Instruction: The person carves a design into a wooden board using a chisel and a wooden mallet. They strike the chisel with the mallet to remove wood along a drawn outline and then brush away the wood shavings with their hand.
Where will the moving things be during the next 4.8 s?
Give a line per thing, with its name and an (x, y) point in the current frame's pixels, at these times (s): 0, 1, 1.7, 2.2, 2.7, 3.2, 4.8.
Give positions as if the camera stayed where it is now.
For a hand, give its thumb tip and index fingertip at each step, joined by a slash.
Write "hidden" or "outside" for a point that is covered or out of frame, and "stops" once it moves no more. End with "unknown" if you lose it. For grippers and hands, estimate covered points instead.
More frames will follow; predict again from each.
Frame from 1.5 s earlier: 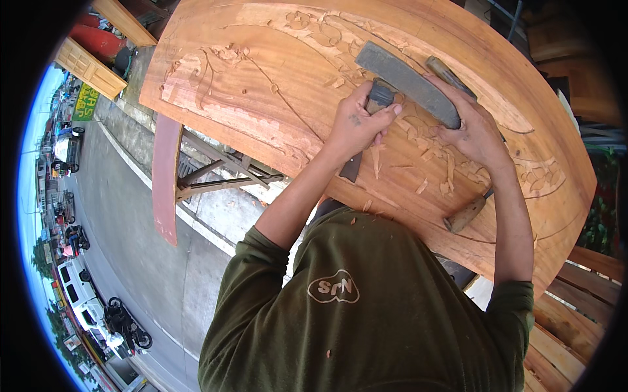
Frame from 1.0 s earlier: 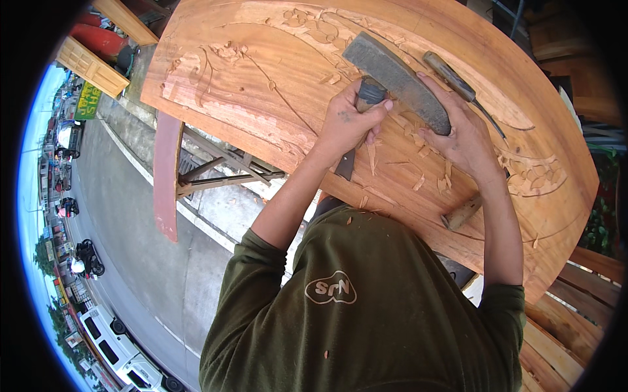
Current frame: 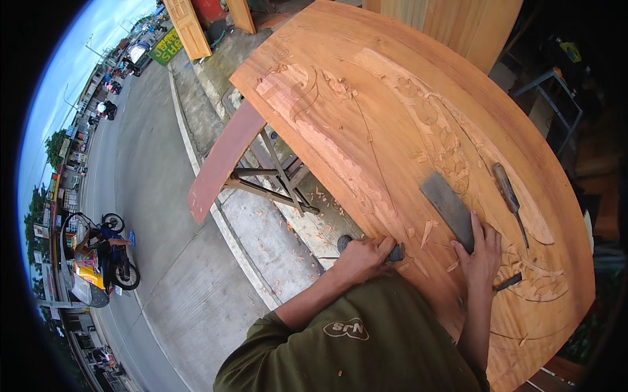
dark wooden block mallet: (450, 210) (460, 219) (460, 219) (460, 219) (460, 219) (460, 219) (497, 258)
wide chisel with black-capped handle: (368, 255) (320, 145) (325, 134) stops
short chisel with light brown handle: (494, 290) (494, 290) (493, 289) (538, 259) (530, 197) stops
left hand: (393, 264)/(392, 247) (344, 145)/(348, 120) (349, 133)/(346, 110) (346, 130)/(343, 109) (352, 129)/(347, 107) stops
right hand: (457, 245)/(476, 210) (394, 324)/(412, 305) (439, 316)/(466, 295) (516, 254)/(536, 250) (495, 183)/(509, 161) (479, 175)/(497, 148) (471, 284)/(503, 283)

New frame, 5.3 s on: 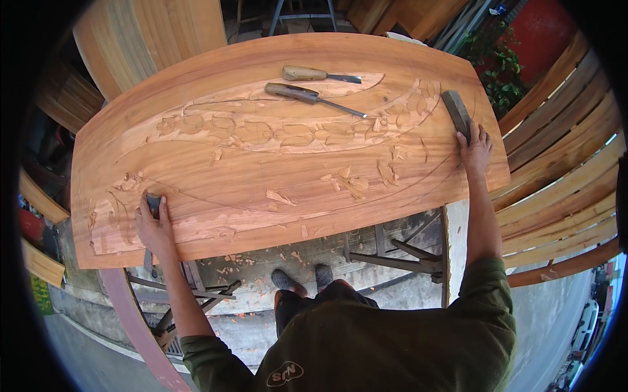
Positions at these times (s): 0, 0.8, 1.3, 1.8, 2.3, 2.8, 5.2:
dark wooden block mallet: (458, 118) (463, 134) stops
left hand: (163, 200)/(146, 191) (164, 197)/(146, 190) (164, 197)/(146, 190) (165, 194)/(145, 187) (165, 194)/(144, 183) (155, 196)/(135, 190) (151, 197)/(132, 196)
right hand: (455, 134)/(470, 120) (310, 215)/(304, 178) (294, 303)/(268, 289) (402, 177)/(413, 153) (461, 151)/(480, 142) (464, 148)/(479, 143) unknown

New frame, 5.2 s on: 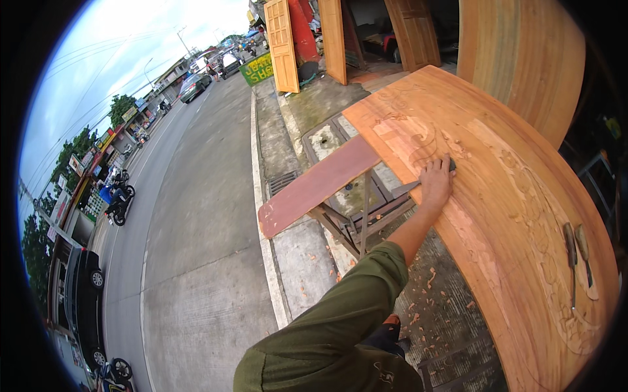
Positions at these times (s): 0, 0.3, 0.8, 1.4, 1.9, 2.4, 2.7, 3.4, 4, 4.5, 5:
wide chisel with black-capped handle: (425, 178) (423, 179) (423, 179) (424, 178) (426, 172) (427, 170) (425, 173) (433, 170) (398, 163) (409, 166) (413, 163)
left hand: (453, 173)/(446, 154) (451, 173)/(443, 154) (451, 173)/(444, 154) (452, 173)/(446, 155) (453, 176)/(460, 163) (450, 177)/(463, 164) (452, 178)/(461, 163) (451, 161)/(441, 142) (370, 132)/(392, 126) (384, 137)/(402, 135) (389, 140)/(404, 137)

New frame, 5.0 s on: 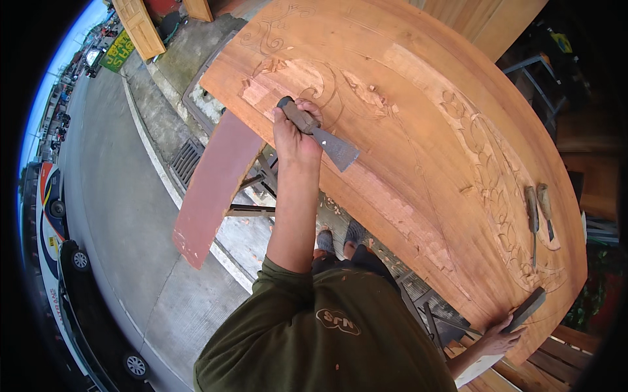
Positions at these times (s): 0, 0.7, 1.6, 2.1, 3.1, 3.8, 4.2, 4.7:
wide chisel with black-capped handle: (316, 132) (339, 139) (327, 141) (335, 153) (347, 154) (385, 126) (399, 127) (425, 131)
left hand: (272, 110)/(293, 100) (282, 90)/(316, 79) (268, 100)/(299, 89) (272, 112)/(304, 98) (292, 101)/(316, 106) (406, 113)/(375, 89) (426, 120)/(397, 85) (438, 133)/(433, 96)
right hand: (513, 315)/(525, 326) (378, 227)/(380, 159) (390, 197)/(366, 164) (382, 225)/(376, 164) (389, 219)/(385, 198) (533, 274)/(552, 281) (524, 298)/(539, 294) (506, 315)/(514, 325)

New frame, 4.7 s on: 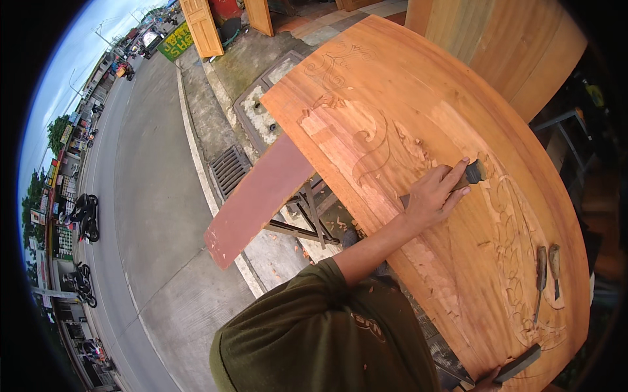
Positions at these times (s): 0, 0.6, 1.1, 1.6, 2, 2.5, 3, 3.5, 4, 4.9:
dark wooden block mallet: (518, 364) (512, 269) (446, 77) (389, 62) (385, 56) (355, 74) (368, 72) (389, 58) (350, 78) (357, 63)
wide chisel with black-capped handle: (444, 186) (380, 137) (364, 115) (363, 117) (362, 119) (356, 113) (358, 116) (356, 115) (352, 113) (351, 116)
left hand: (456, 188)/(454, 156) (417, 141)/(408, 113) (391, 111)/(374, 104) (388, 111)/(375, 103) (383, 109)/(368, 100) (382, 103)/(367, 95) (385, 107)/(370, 100) (383, 104)/(365, 100) (377, 101)/(359, 99) (377, 104)/(359, 100)
right hand: (503, 359)/(509, 370) (514, 289)/(532, 280) (510, 132)/(520, 132) (436, 111)/(449, 101) (436, 103)/(450, 93) (427, 117)/(438, 96) (428, 128)/(436, 97) (433, 103)/(451, 88) (412, 118)/(427, 95) (419, 114)/(423, 87)

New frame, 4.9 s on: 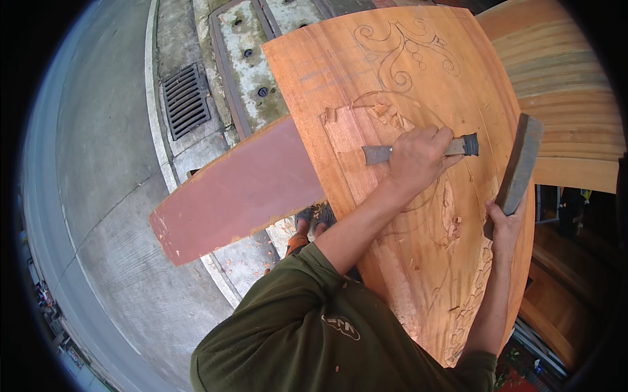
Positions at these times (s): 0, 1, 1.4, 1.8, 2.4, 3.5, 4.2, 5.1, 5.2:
dark wooden block mallet: (517, 171) (476, 168) (475, 164) (475, 167) (533, 170) (474, 143) (564, 228) (529, 169) (539, 179)
wide chisel with black-capped handle: (421, 150) (412, 149) (410, 147) (406, 148) (403, 143) (394, 140) (431, 162) (425, 158) (425, 158)
left hand: (458, 161)/(445, 143) (452, 155)/(436, 140) (451, 153)/(434, 139) (446, 153)/(430, 139) (440, 146)/(426, 133) (432, 140)/(417, 128) (465, 170)/(464, 148) (459, 165)/(455, 145) (458, 164)/(454, 145)
right hand: (486, 199)/(508, 177) (468, 198)/(490, 168) (453, 205)/(479, 170) (466, 199)/(494, 166) (494, 178)/(520, 161) (454, 184)/(482, 148) (541, 231)/(556, 223) (501, 191)/(522, 171) (511, 184)/(530, 174)

